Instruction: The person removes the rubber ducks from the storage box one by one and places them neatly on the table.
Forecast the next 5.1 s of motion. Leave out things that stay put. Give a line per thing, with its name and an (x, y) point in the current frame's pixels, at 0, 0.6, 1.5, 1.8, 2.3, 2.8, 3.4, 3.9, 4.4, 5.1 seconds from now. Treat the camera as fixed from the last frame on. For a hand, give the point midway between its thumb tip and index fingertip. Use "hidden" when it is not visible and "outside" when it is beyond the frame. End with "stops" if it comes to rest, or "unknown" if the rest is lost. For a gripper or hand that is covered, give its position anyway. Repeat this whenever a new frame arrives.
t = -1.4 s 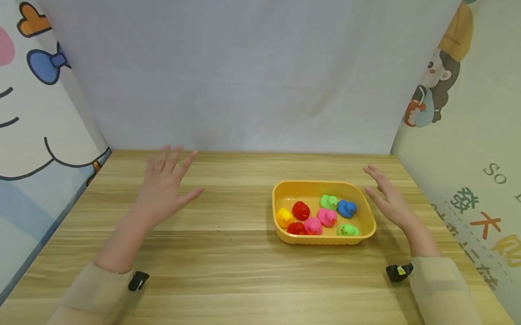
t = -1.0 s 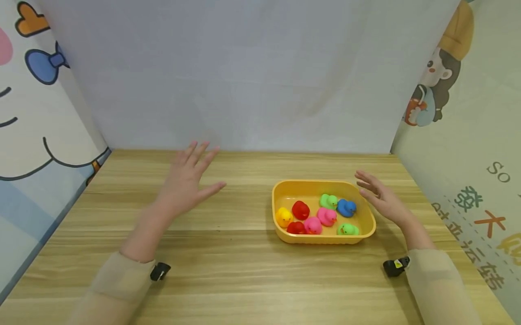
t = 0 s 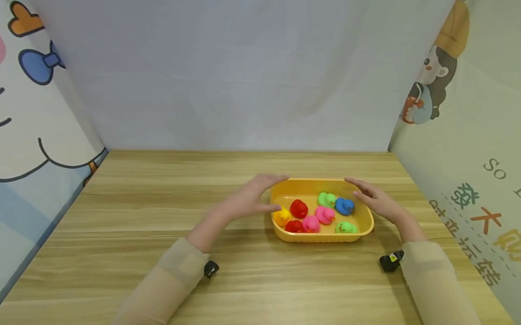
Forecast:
yellow rubber duck: (282, 217) (282, 217) (283, 216) (284, 213) (284, 206) (281, 198) (262, 178) (248, 164) (243, 160) (242, 162)
left hand: (281, 192) (282, 206) (283, 212) (284, 209) (284, 204) (279, 196) (261, 176) (247, 163) (243, 158) (242, 161)

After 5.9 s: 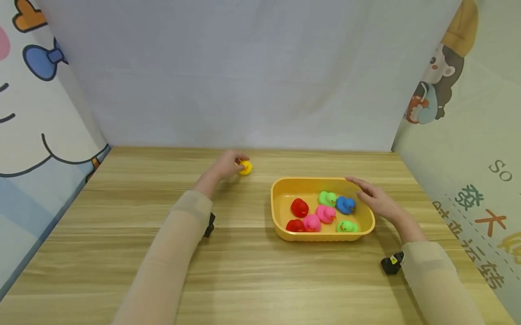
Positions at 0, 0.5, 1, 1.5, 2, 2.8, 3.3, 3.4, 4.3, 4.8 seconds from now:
left hand: (245, 163) (244, 164) (244, 157) (245, 153) (251, 157) (273, 179) (287, 200) (289, 203) (297, 220) (294, 224)

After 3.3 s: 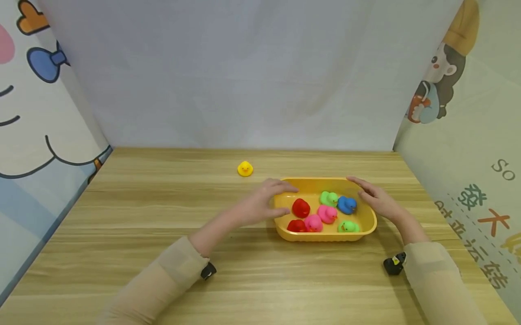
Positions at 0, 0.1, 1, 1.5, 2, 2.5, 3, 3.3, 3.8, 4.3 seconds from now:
red rubber duck: (296, 226) (296, 226) (296, 226) (298, 226) (298, 226) (295, 222) (295, 217) (292, 211) (282, 200) (267, 185)
left hand: (289, 200) (291, 203) (298, 220) (296, 224) (295, 223) (295, 218) (294, 214) (291, 210) (282, 200) (266, 184)

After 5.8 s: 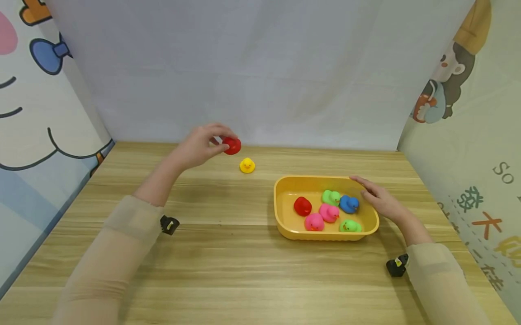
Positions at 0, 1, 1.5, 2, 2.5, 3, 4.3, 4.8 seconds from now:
red rubber duck: (231, 145) (229, 154) (228, 160) (228, 165) stops
left hand: (231, 145) (230, 153) (227, 157) (227, 161) (228, 161) (226, 157) (237, 159) (250, 168)

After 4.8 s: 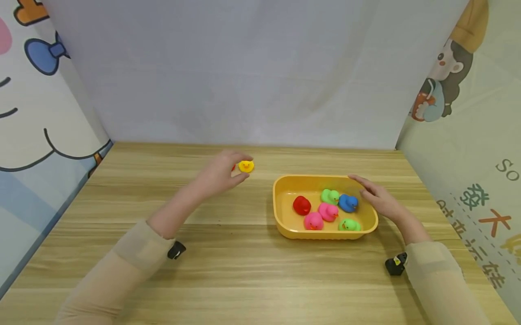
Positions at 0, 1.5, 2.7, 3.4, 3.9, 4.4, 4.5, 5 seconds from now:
red rubber duck: (302, 205) (302, 205) (302, 205) (303, 206) (303, 206) (301, 202) (299, 201) (292, 192)
left hand: (248, 168) (294, 194) (301, 204) (302, 204) (301, 204) (299, 200) (298, 199) (291, 190)

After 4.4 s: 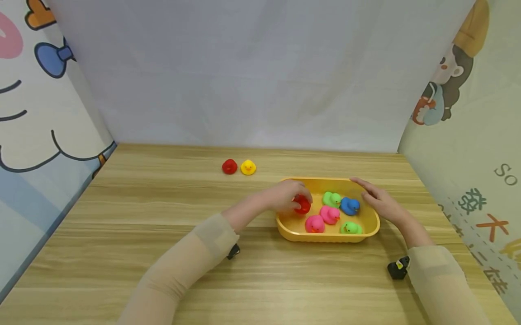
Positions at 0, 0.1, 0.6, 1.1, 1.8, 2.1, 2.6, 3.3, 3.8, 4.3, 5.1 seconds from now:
red rubber duck: (302, 204) (300, 203) (293, 193) (286, 185) (272, 167) (265, 161) (249, 144) (224, 130) (212, 130) (205, 133) (205, 142)
left hand: (300, 202) (299, 201) (292, 193) (285, 187) (270, 169) (263, 163) (246, 148) (222, 134) (210, 133) (205, 135) (205, 142)

